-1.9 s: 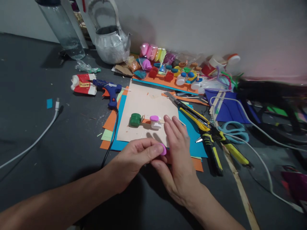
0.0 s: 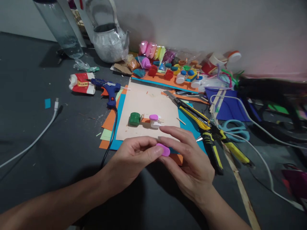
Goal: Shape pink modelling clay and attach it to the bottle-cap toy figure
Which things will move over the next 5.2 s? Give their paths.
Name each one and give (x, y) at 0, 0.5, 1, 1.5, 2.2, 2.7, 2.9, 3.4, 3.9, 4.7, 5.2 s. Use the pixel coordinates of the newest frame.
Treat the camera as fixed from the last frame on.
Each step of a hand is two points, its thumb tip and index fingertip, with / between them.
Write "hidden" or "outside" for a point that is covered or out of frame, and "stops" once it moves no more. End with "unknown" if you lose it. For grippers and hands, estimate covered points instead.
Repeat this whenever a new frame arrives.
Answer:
left hand: (166, 146)/(171, 154) (167, 148)/(171, 152) (166, 145)/(168, 152) (168, 147)/(163, 155) (168, 151)/(168, 155) (171, 155)/(174, 155) (171, 154)/(172, 154) (170, 154)/(172, 155) (170, 150)/(167, 155) (167, 145)/(169, 156) (167, 147)/(169, 154)
right hand: (160, 153)/(158, 140) (161, 153)/(158, 144) (161, 151)/(159, 141) (160, 152)/(156, 141) (157, 155)/(156, 143) (159, 156)/(157, 145) (160, 157)/(158, 148) (159, 157)/(158, 148) (159, 154)/(159, 145) (160, 153)/(161, 145) (159, 154)/(158, 130)

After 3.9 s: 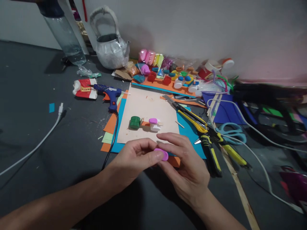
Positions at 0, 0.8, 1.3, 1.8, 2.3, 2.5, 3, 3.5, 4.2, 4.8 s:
flattened oval piece of pink modelling clay: (162, 154) (165, 154) (160, 152) (160, 151) (161, 152) (162, 154) (163, 155) (162, 153) (166, 123) (163, 122)
left hand: (169, 152)/(166, 157) (166, 147)/(167, 158) (166, 150)/(168, 156) (165, 147)/(165, 157) (165, 146)/(163, 159) (165, 149)/(167, 159) (168, 153)/(170, 158) (165, 150)/(167, 155) (163, 153)/(168, 156) (164, 155)/(168, 159)
right hand: (159, 156)/(158, 148) (159, 155)/(160, 147) (158, 156)/(157, 134) (150, 158)/(162, 126) (150, 160)/(158, 128) (157, 158)/(154, 135) (156, 159)/(156, 146) (158, 155)/(157, 146) (163, 125)/(162, 120) (161, 125)/(160, 119)

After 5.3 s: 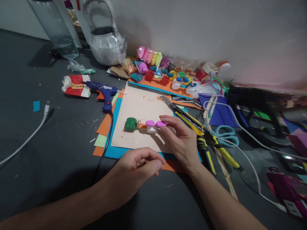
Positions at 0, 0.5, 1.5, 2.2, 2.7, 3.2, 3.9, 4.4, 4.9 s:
left hand: (161, 161)/(164, 165) (161, 162)/(165, 165) (162, 164)/(166, 167) (163, 165)/(165, 167) (163, 164)/(166, 167) (164, 165)/(167, 168) (163, 166)/(166, 168) (160, 153)/(166, 147) (159, 128)/(159, 122)

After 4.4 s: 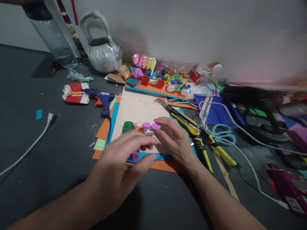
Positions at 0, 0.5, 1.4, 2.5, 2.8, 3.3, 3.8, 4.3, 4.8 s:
flattened oval piece of pink modelling clay: (155, 127) (157, 126) (156, 126) (156, 126) (156, 126) (156, 127) (158, 125) (166, 121) (183, 135)
left hand: (154, 153)/(160, 147) (155, 130)/(155, 124) (157, 128)/(152, 126) (155, 128)/(154, 125) (155, 128)/(153, 126) (155, 128)/(153, 126) (155, 127)/(154, 126) (157, 129)/(156, 122) (186, 137)/(188, 138)
right hand: (157, 129)/(154, 123) (157, 130)/(156, 124) (157, 129)/(155, 125) (157, 129)/(154, 125) (156, 129)/(154, 126) (157, 130)/(155, 124) (159, 128)/(157, 123) (166, 123)/(163, 121) (184, 140)/(178, 136)

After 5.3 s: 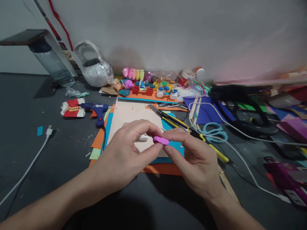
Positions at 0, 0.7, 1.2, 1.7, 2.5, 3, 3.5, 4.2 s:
left hand: (161, 141)/(163, 140) (159, 139)/(164, 143) (160, 141)/(164, 143) (158, 139)/(161, 140) (159, 140)/(162, 142) (158, 143)/(164, 144) (160, 145)/(162, 143) (158, 141)/(159, 148)
right hand: (164, 146)/(160, 140) (163, 146)/(159, 144) (161, 147)/(157, 144) (162, 146)/(160, 144) (159, 146)/(157, 144) (158, 149)/(155, 147) (162, 148)/(160, 145) (160, 148)/(159, 146)

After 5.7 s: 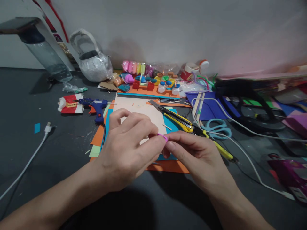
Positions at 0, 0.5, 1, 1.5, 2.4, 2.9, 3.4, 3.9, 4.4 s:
flattened oval piece of pink modelling clay: (164, 138) (164, 135) (159, 138) (152, 128) (149, 128) stops
left hand: (160, 138)/(158, 146) (158, 132)/(159, 129) (160, 135)/(158, 137) (142, 133)/(142, 122) (144, 133)/(144, 128) (144, 131)/(143, 128) (148, 130)/(146, 128) stops
right hand: (162, 142)/(155, 141) (165, 138)/(162, 144) (162, 137)/(157, 137) (154, 129)/(152, 127) (151, 129)/(149, 127) (151, 130)/(149, 127) (150, 131)/(148, 129) stops

